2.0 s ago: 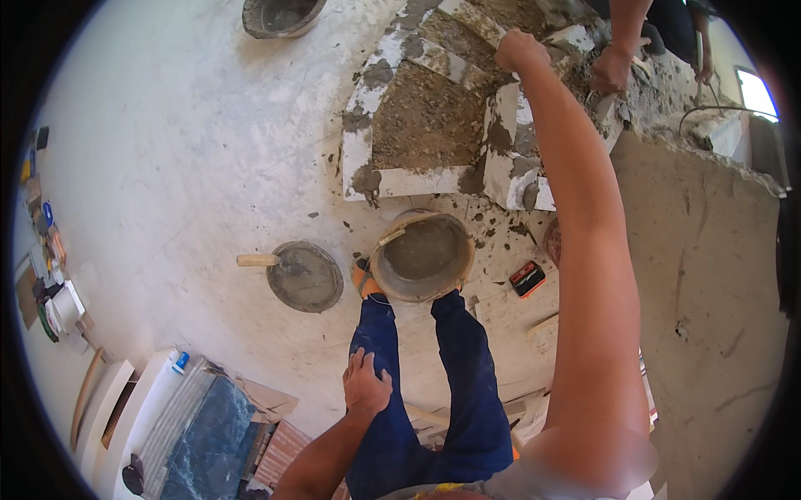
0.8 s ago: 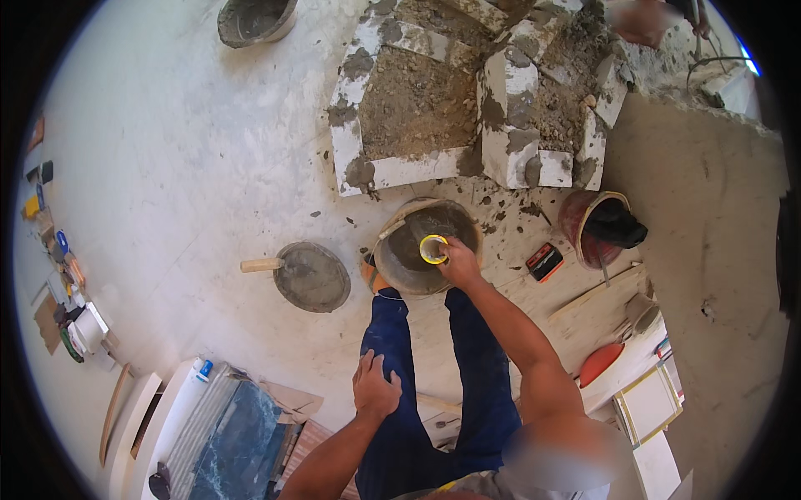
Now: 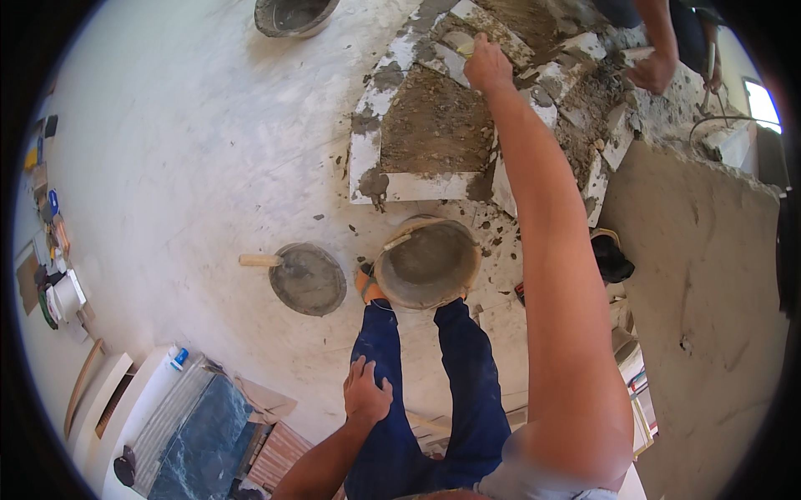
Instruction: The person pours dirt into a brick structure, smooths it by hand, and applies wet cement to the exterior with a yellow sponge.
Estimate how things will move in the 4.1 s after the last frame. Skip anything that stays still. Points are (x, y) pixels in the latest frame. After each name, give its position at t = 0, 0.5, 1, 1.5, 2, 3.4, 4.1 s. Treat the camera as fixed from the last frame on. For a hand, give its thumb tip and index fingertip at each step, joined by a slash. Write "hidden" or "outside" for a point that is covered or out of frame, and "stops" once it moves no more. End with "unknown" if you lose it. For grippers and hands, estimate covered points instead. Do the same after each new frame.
small yellow-rimmed plastic cup: (464, 46) (442, 161) (418, 273) (420, 263) (424, 250) (413, 261) (453, 201)
right hand: (469, 60)/(478, 39) (493, 28)/(492, 7) (424, 275)/(423, 255) (424, 271)/(422, 265) (421, 264)/(426, 252) (419, 262)/(421, 255) (442, 215)/(453, 203)

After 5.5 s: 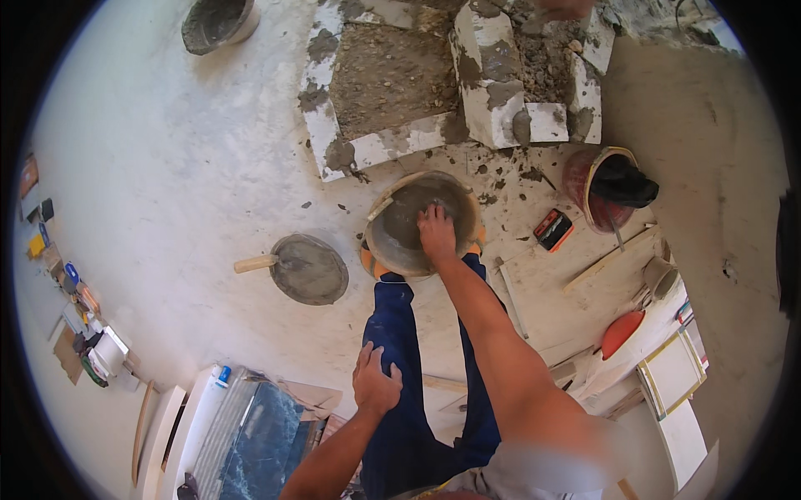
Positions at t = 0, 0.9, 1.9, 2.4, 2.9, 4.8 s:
small yellow-rimmed plastic cup: hidden (410, 96) outside (423, 218) (424, 218) outside
left hand: (392, 367)/(379, 349) (396, 360)/(381, 343) (400, 359)/(383, 341) (404, 365)/(386, 348) (383, 363)/(367, 347) (409, 347)/(391, 334)
right hand: (425, 226)/(422, 215) (406, 118)/(414, 101) outside (419, 231)/(414, 217) (433, 227)/(429, 222) outside

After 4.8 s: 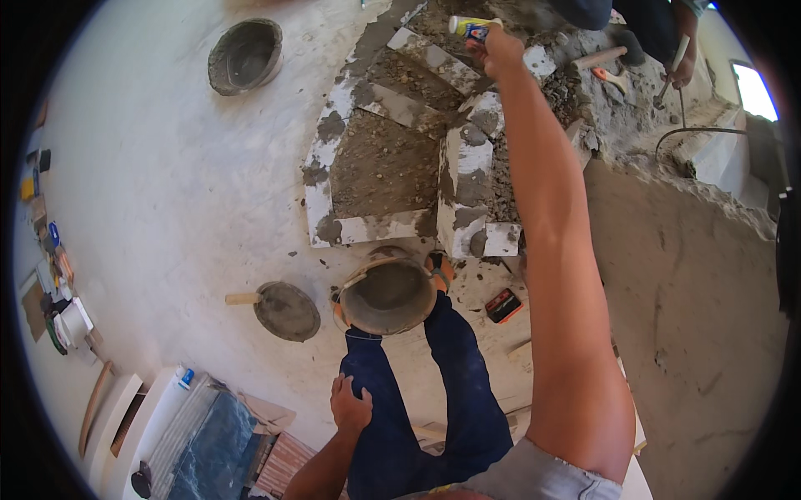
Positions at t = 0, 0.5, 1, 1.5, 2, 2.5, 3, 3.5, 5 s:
small yellow-rimmed plastic cup: (473, 29) (368, 301) (375, 301) (383, 301) (429, 124) (469, 19) (415, 173) (372, 308) (392, 283)
right hand: (490, 23)/(480, 34) (369, 310)/(373, 296) (389, 291)/(394, 282) (393, 312)/(389, 304) (425, 147)/(430, 132) (470, 23)/(475, 18) (468, 12)/(473, 11) (375, 310)/(378, 300) (393, 299)/(395, 288)

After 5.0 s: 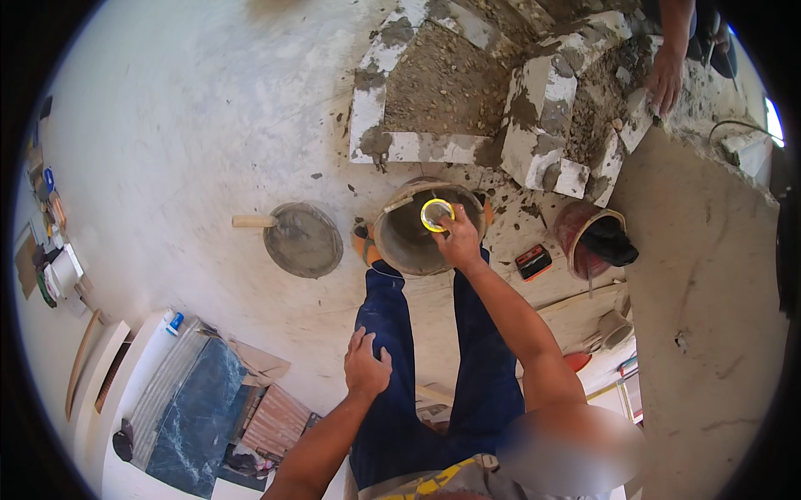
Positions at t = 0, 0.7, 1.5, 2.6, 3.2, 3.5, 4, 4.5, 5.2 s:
small yellow-rimmed plastic cup: (437, 215) (420, 101) (481, 109) hidden (477, 214) (587, 128) (630, 87) (475, 211) (493, 216)
right hand: (435, 233)/(440, 221) (419, 116)/(423, 97) (471, 105)/(504, 89) (430, 218)/(431, 214) (472, 229)/(485, 222) (579, 135)/(592, 134) (627, 88)/(640, 79) (472, 228)/(487, 209) (426, 222)/(424, 217)

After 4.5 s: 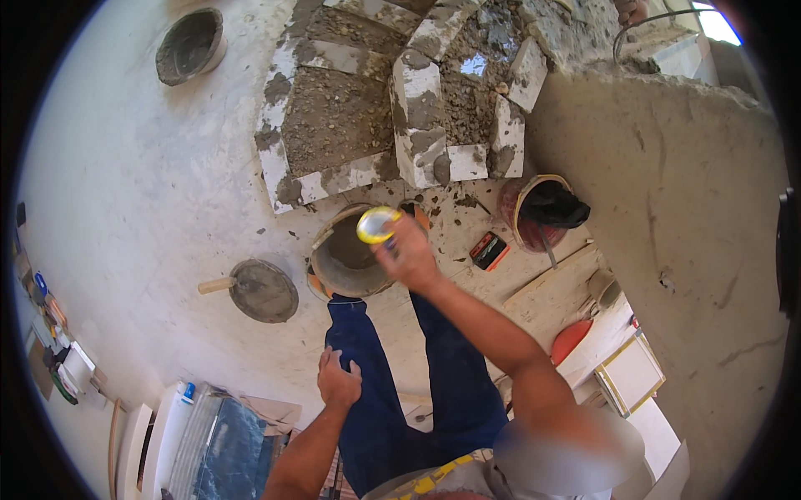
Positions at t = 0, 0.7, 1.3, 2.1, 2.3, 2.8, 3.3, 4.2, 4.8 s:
small yellow-rimmed plastic cup: (378, 226) (397, 225) (414, 224) (494, 133) (482, 123) (469, 88) (354, 259) (361, 242) (366, 228)
right hand: (381, 242)/(388, 221) (367, 245)/(365, 240) (419, 241)/(423, 229) (510, 145)/(500, 135) (497, 134)/(482, 121) (480, 96)/(466, 79) (361, 264)/(354, 252) (377, 237)/(379, 232) (363, 247)/(364, 234)

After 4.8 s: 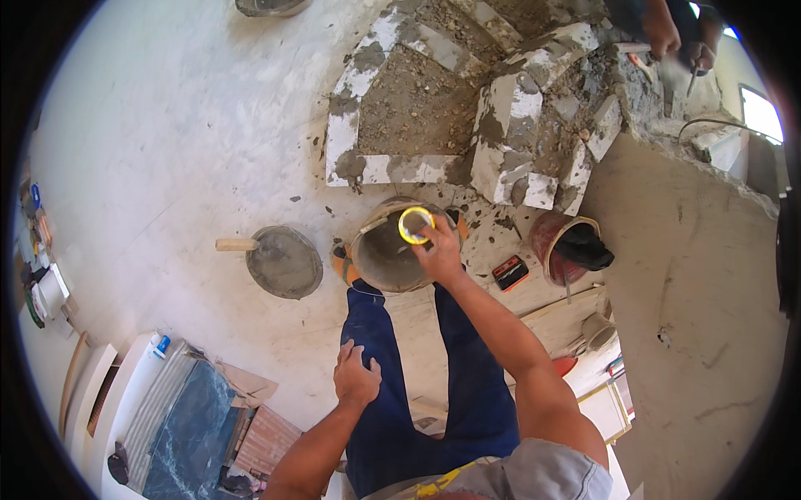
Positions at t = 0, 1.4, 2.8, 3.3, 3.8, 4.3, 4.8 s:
small yellow-rimmed plastic cup: (417, 225) hidden (399, 255) (399, 255) (399, 255) (441, 339) (500, 364)
cement-stained bucket with wire handle: (400, 245) (400, 245) (400, 245) (400, 245) (407, 245) (456, 338) (507, 368)
left hand: (373, 361)/(361, 349) (377, 355)/(363, 342) (315, 361)/(304, 343) (331, 391)/(326, 371) (326, 383)/(324, 363) (334, 381)/(335, 362) (346, 392)/(353, 378)
right hand: (416, 244)/(421, 231) (471, 30)/(467, 6) (390, 305)/(398, 291) (346, 284)/(353, 264) (380, 288)/(387, 292) (474, 372)/(468, 388) (517, 390)/(512, 396)

